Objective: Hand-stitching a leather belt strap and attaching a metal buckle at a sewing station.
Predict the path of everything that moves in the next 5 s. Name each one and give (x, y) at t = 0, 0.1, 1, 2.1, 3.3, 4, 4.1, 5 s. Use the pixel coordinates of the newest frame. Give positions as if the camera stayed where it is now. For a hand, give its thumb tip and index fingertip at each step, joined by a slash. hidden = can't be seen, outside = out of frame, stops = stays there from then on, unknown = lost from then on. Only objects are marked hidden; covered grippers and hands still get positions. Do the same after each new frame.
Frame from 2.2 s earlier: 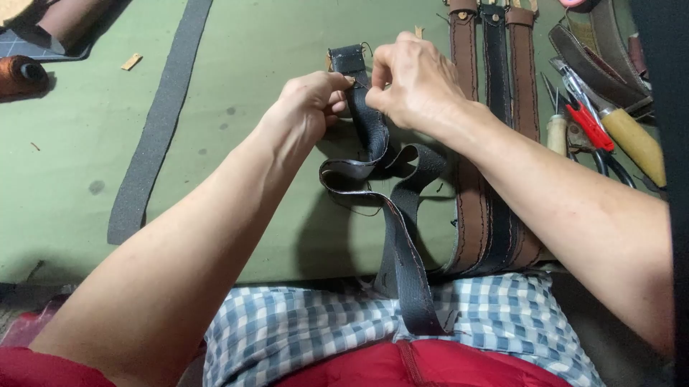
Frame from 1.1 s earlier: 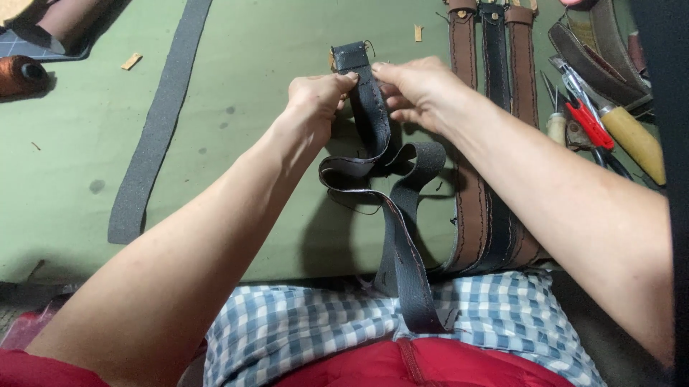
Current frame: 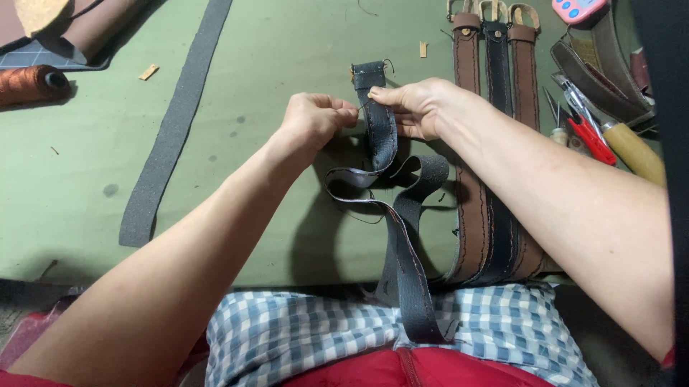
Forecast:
left hand: (362, 120)/(357, 114) (359, 120)/(357, 115) (368, 74)/(377, 73) (374, 89)/(358, 99) (359, 98)/(358, 99) (365, 88)/(358, 94) (366, 86)/(351, 93) (370, 91)/(355, 92)
right hand: (367, 92)/(376, 98) (366, 93)/(375, 99) (363, 99)/(383, 96) (372, 91)/(376, 93) (366, 109)/(365, 115) (362, 85)/(372, 92) stops

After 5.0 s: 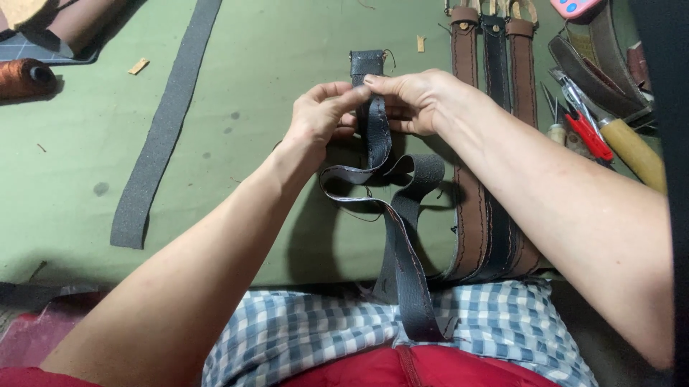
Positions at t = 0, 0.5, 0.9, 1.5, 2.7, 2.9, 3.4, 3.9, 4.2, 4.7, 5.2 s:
left hand: (367, 89)/(352, 90) (352, 85)/(343, 94) (349, 77)/(349, 77) (363, 74)/(365, 81) (369, 81)/(357, 91) (367, 92)/(358, 92) (361, 89)/(356, 89) (359, 88)/(360, 90) (360, 81)/(359, 87) (358, 89)/(361, 84) (373, 91)/(356, 91)
right hand: (361, 80)/(369, 87) (363, 82)/(369, 92) (364, 85)/(371, 93) (359, 96)/(367, 93) (368, 83)/(371, 85) (368, 79)/(376, 86) (378, 91)/(380, 89) (369, 95)/(365, 97) (374, 79)/(378, 88) (364, 81)/(372, 86) (364, 79)/(369, 87)

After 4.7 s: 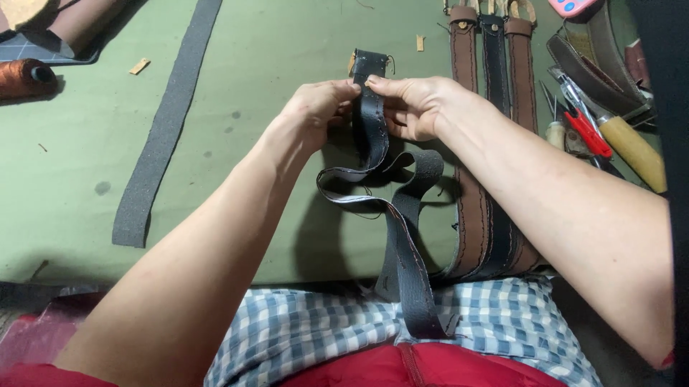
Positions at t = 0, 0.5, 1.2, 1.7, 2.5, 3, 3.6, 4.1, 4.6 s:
left hand: (360, 89)/(363, 84) (375, 90)/(358, 91) (375, 83)/(361, 87) (365, 85)/(361, 85) (366, 78)/(361, 86) (369, 79)/(357, 79) (382, 90)/(360, 93) (363, 91)/(369, 92) (371, 90)/(371, 90)
right hand: (366, 80)/(374, 86) (366, 78)/(371, 87) (364, 77)/(372, 89) (382, 87)/(383, 91) (366, 89)/(368, 91) (364, 76)/(374, 85) (366, 79)/(372, 89) stops

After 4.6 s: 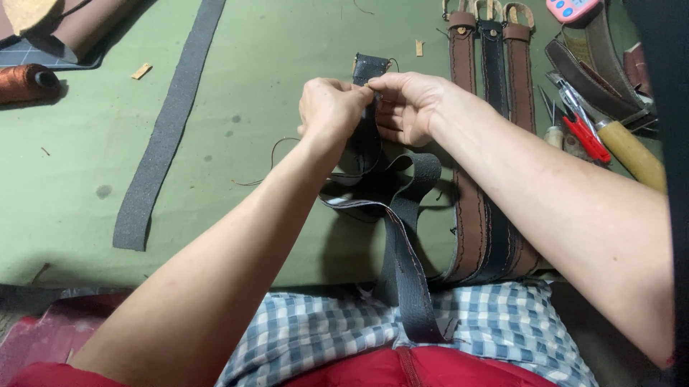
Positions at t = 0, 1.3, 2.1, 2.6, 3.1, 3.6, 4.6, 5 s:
left hand: (368, 94)/(368, 94) (354, 80)/(353, 81) (363, 82)/(353, 96) (362, 85)/(357, 94) (363, 88)/(355, 92) (362, 91)/(350, 88) (362, 96)/(348, 92) (359, 98)/(346, 92)

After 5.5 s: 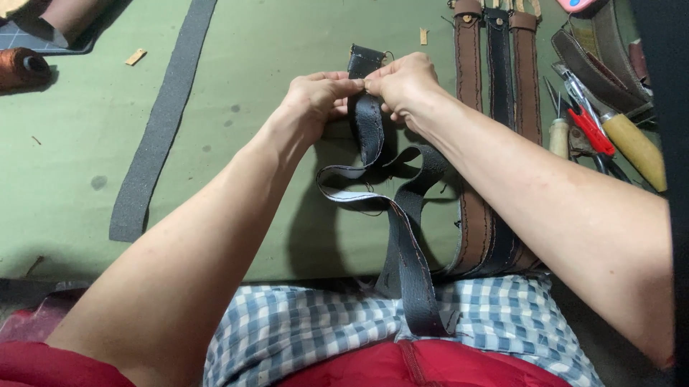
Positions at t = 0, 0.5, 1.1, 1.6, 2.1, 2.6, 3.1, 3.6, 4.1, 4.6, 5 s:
left hand: (365, 86)/(351, 79) (360, 83)/(346, 73) (354, 87)/(343, 77) (357, 78)/(350, 75) (366, 78)/(354, 80) (363, 71)/(354, 74) (371, 74)/(363, 71) (361, 69)/(361, 75) (348, 87)/(347, 80) (374, 74)/(363, 74) (370, 73)/(362, 68)
right hand: (367, 86)/(368, 88) (361, 81)/(368, 86) (357, 84)/(367, 84) (359, 83)/(368, 83) (368, 80)/(372, 78) (364, 83)/(369, 73) (364, 90)/(371, 76) (365, 91)/(368, 86) (372, 90)/(365, 83) (368, 82)/(369, 84) (367, 66)/(369, 81)

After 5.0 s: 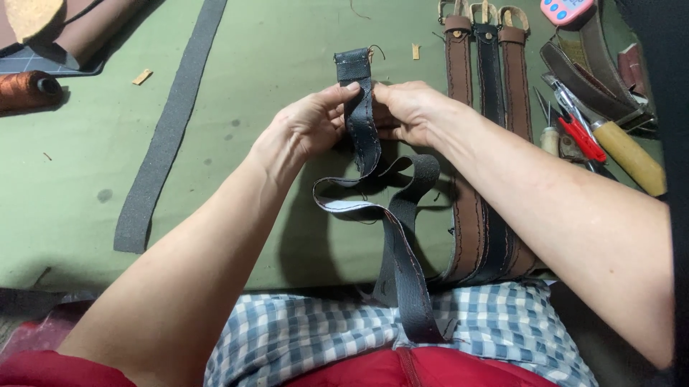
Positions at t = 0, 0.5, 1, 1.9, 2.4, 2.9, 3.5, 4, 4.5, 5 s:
right hand: (358, 81)/(362, 95) (372, 73)/(365, 100) (363, 90)/(364, 88) (358, 89)/(361, 91) (356, 98)/(363, 93) (354, 86)/(361, 98) (357, 96)/(365, 96) (364, 103)/(363, 103) (356, 95)/(357, 90) (351, 90)/(361, 91)

